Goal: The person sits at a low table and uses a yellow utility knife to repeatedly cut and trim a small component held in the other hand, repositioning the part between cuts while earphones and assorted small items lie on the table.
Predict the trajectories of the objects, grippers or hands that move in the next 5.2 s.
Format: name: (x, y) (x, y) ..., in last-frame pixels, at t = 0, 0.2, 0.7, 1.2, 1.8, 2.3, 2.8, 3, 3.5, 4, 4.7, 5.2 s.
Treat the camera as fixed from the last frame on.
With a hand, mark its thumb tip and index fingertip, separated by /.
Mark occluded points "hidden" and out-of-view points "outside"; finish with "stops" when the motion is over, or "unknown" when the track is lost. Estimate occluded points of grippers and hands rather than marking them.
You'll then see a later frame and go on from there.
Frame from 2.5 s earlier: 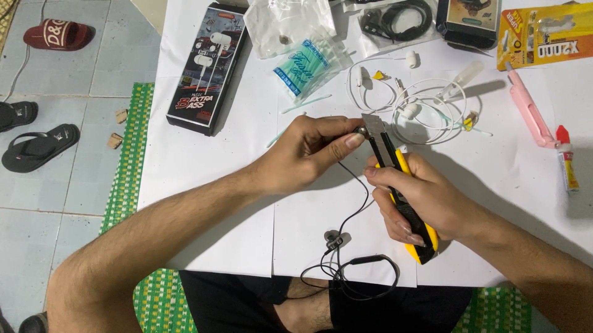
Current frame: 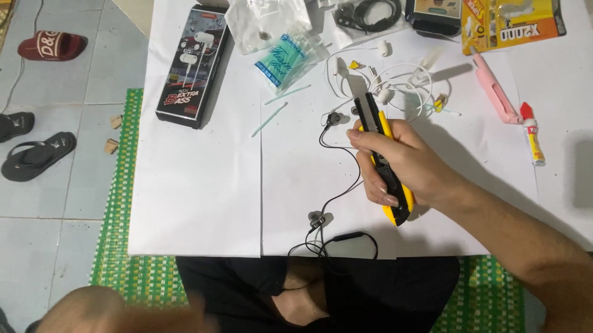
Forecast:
yellow and black utility knife: (380, 153) (384, 148) (385, 141) (387, 136) (392, 129) (396, 124) (396, 120) (398, 117) (399, 114) (392, 123) (386, 128) (389, 130)
black wired earphones: (334, 118) (334, 118) (329, 111) (342, 126) (341, 132) (342, 130) (342, 129) (342, 128) (340, 115) (341, 123) (336, 136) (327, 115)
left hand: (252, 303)/(244, 287) (303, 167)/(296, 157) (326, 123)/(326, 109) (335, 137)/(341, 123) (338, 150)/(344, 103) (327, 137)/(338, 134) (329, 143)/(344, 128) (325, 139)/(346, 121) (323, 127)/(339, 107) (324, 139)/(340, 100) (332, 152)/(337, 122) (324, 135)/(334, 105)
right hand: (353, 133)/(361, 157) (359, 130)/(357, 136) (364, 123)/(362, 125) (364, 132)/(350, 120) (359, 137)/(347, 126) (359, 136)/(341, 119) (360, 132)/(346, 122) (361, 129)/(347, 121) (360, 123)/(353, 106) (360, 133)/(348, 116) (357, 134)/(350, 122) (361, 142)/(360, 144)

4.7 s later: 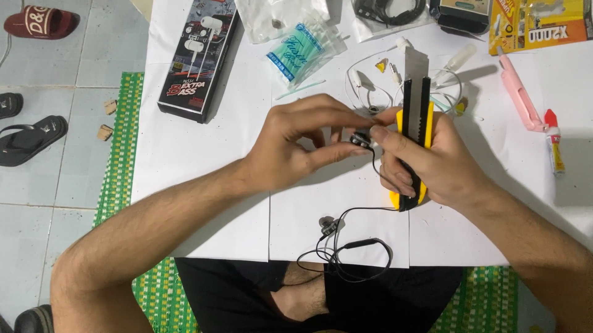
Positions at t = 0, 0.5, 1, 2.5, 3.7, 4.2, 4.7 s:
yellow and black utility knife: (413, 132) (418, 135) (389, 155) stops
black wired earphones: (360, 140) (354, 118) (348, 123) stops
left hand: (356, 156)/(364, 126) (349, 139)/(360, 106) (345, 143)/(350, 112) (343, 142)/(348, 117) (345, 140)/(351, 117) (343, 144)/(357, 111) (341, 138)/(350, 112)
right hand: (382, 138)/(374, 123) (387, 146)/(384, 148) (375, 169)/(373, 183) (372, 171)/(380, 189) stops

